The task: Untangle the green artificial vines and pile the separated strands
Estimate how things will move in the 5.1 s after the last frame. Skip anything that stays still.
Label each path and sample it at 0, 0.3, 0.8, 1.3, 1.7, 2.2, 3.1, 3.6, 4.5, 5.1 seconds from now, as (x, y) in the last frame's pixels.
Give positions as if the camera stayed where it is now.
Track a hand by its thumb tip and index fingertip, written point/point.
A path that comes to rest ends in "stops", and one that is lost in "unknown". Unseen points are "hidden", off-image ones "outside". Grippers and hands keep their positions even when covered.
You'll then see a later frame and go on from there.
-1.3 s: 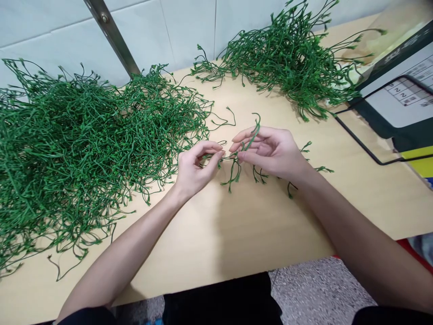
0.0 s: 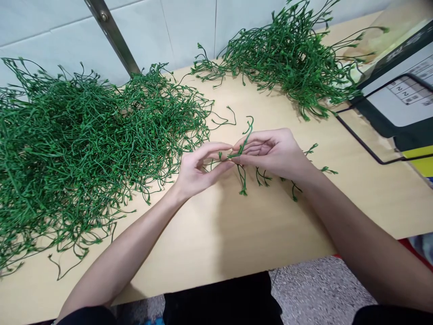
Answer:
left hand: (233, 165)/(234, 148) (228, 159)/(229, 126) (227, 158)/(234, 148) (234, 167)/(244, 156) (236, 170)/(247, 156) (223, 156)/(231, 139) (222, 158)/(224, 160) (220, 159)/(221, 163) (221, 149)/(219, 143) (224, 160)/(227, 134)
right hand: (230, 165)/(234, 153) (229, 166)/(236, 159) (229, 160)/(241, 148) (231, 158)/(242, 146) (229, 156)/(242, 148) (230, 163)/(241, 148) (230, 161)/(236, 153) (231, 161)/(236, 154) (237, 148)/(241, 141) (233, 151)/(241, 140)

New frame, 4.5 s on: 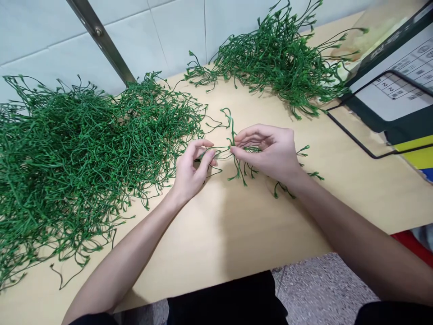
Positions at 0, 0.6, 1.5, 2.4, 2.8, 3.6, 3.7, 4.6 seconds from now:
single green artificial vine strand: hidden hidden hidden (210, 173) (206, 183) (210, 188) stops
left hand: (215, 153)/(213, 147) (218, 163)/(220, 138) (217, 158)/(219, 157) (222, 156)/(209, 155) (218, 156)/(203, 153) (218, 156)/(207, 129) (222, 159)/(207, 130) (216, 155)/(217, 139)
right hand: (231, 151)/(234, 144) (227, 154)/(234, 143) (226, 156)/(234, 147) (226, 159)/(229, 163) (227, 157)/(230, 160) (223, 158)/(236, 149) (224, 160)/(237, 150) (228, 148)/(242, 140)

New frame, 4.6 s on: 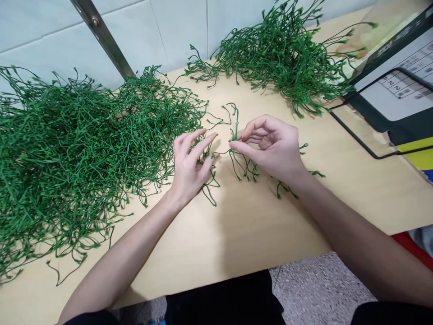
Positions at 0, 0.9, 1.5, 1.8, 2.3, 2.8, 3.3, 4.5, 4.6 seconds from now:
left hand: (217, 153)/(217, 136) (216, 153)/(211, 142) (221, 157)/(218, 152) (223, 161)/(223, 149) (220, 153)/(205, 131) (221, 157)/(222, 149) (221, 163)/(230, 152) (215, 156)/(216, 141) (210, 149)/(213, 143)
right hand: (228, 145)/(244, 138) (223, 160)/(236, 141) (222, 164)/(235, 139) (222, 160)/(238, 139) (219, 165)/(234, 146) (225, 154)/(236, 140) (228, 154)/(236, 141) (225, 153)/(242, 136) (225, 153)/(241, 135)

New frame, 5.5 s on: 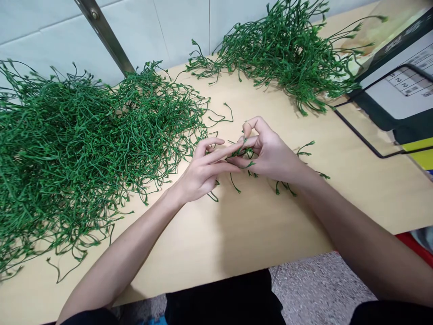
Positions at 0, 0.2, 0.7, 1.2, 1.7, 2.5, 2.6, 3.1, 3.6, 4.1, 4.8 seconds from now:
left hand: (215, 166)/(242, 171) (212, 165)/(241, 170) (211, 169)/(244, 179) (210, 172)/(244, 177) (213, 170)/(246, 174) (226, 163)/(236, 160) (228, 163)/(231, 158) (220, 150)/(215, 157) (232, 167)/(229, 169) (232, 165)/(238, 161) (224, 155)/(223, 151)
right hand: (225, 165)/(246, 140) (224, 165)/(247, 139) (226, 165)/(245, 140) (226, 165)/(244, 140) (226, 166)/(244, 141) (224, 167)/(244, 141) (224, 168)/(244, 140) (225, 162)/(246, 133) (224, 160)/(242, 131) (224, 159)/(251, 134) (226, 159)/(253, 133)

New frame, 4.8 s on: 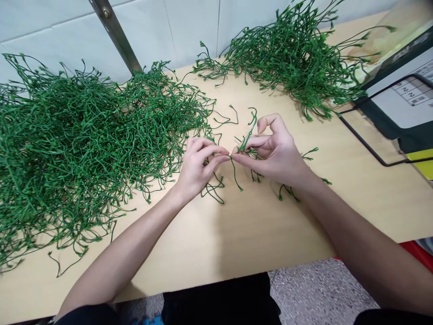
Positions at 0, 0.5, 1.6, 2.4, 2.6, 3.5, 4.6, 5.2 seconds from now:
small bunch of green artificial vines: (252, 156) (258, 155) (258, 168) (259, 169) (260, 169) (262, 165) (261, 169) (259, 160)
left hand: (229, 156)/(228, 152) (219, 149)/(220, 137) (239, 173)/(240, 171) (226, 157)/(230, 155) (226, 155)/(230, 151) (235, 176)/(247, 149) (228, 157)/(234, 157) (225, 156)/(222, 158)
right hand: (232, 160)/(259, 136) (237, 146)/(264, 129) unknown

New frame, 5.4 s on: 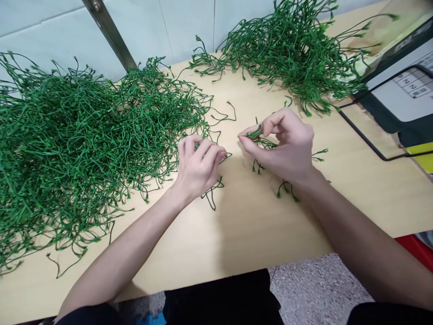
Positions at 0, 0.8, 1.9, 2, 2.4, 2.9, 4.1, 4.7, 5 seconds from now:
small bunch of green artificial vines: (264, 148) (265, 155) (251, 154) (250, 152) (261, 145) (250, 147) (232, 147) (235, 152) (232, 152)
single green artificial vine strand: (212, 187) (211, 200) (210, 196) (210, 196) (210, 196) (210, 196) hidden hidden hidden
left hand: (220, 152)/(221, 154) (229, 169)/(243, 160) (226, 162)/(230, 129) (228, 163)/(233, 134) (207, 142)/(207, 136) (211, 128)/(209, 132) (220, 111)/(222, 122) (229, 126)/(219, 130) (231, 126)/(217, 120)
right hand: (240, 141)/(261, 143) (277, 111)/(278, 108) (247, 129)/(251, 104) (249, 125)/(252, 105) (263, 117)/(268, 106) (243, 115)/(252, 102) (228, 127)/(232, 111) stops

